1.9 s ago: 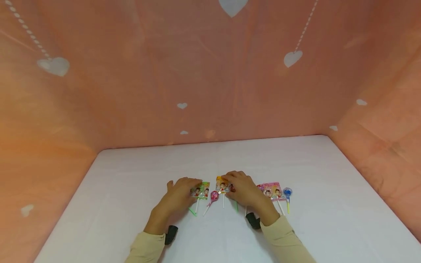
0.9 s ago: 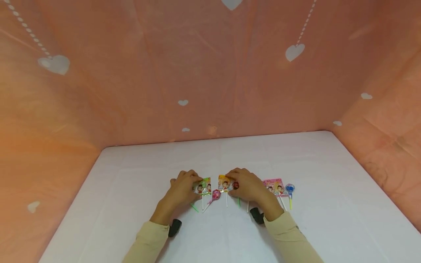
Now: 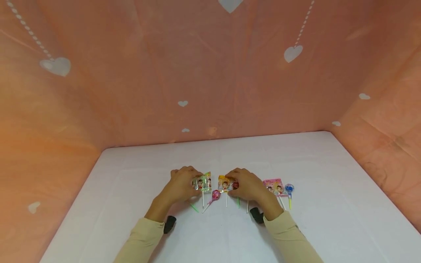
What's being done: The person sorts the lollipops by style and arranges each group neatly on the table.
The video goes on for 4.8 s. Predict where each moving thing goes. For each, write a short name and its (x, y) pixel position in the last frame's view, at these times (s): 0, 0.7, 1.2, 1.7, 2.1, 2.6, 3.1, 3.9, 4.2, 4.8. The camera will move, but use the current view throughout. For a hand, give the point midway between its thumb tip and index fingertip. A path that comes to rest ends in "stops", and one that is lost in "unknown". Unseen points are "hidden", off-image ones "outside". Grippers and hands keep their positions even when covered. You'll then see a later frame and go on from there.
green flat-packet lollipop: (202, 183) (193, 178) (184, 170) (182, 168) (183, 169) (183, 169) (185, 169) stops
left hand: (200, 186) (191, 180) (181, 173) (180, 169) (180, 167) (181, 170) (184, 170) stops

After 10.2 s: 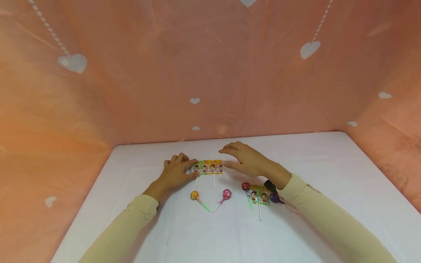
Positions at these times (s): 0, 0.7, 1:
right hand: (219, 159) (255, 193) (256, 195)

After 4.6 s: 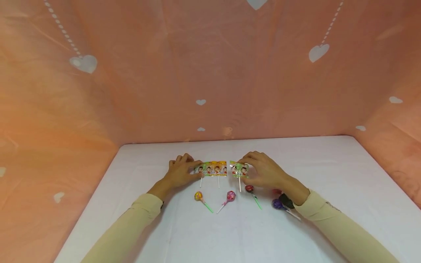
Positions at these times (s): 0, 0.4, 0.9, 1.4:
green flat-packet lollipop: (239, 169) (235, 170) (229, 159) (220, 154)
right hand: (237, 171) (234, 172) (228, 161) (218, 157)

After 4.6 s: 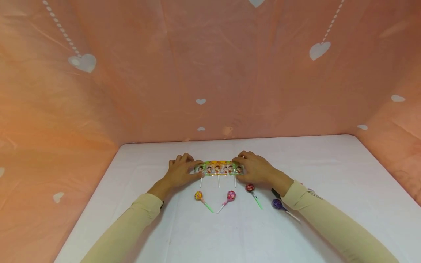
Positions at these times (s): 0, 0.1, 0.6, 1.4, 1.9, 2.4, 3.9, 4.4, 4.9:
right hand: (232, 169) (232, 170) (232, 170) (232, 159) (259, 166) (286, 185) (294, 193) (296, 193) (297, 188)

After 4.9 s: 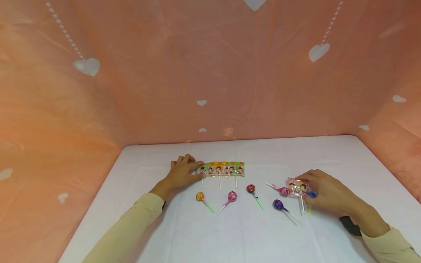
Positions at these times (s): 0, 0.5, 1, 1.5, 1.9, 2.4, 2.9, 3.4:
pink flat-packet lollipop: (298, 186) (295, 182) (285, 179) (276, 179) (270, 164) (263, 153) (262, 156) (259, 160)
right hand: (298, 189) (293, 185) (285, 182) (276, 181) (270, 167) (264, 155) (262, 157) (258, 162)

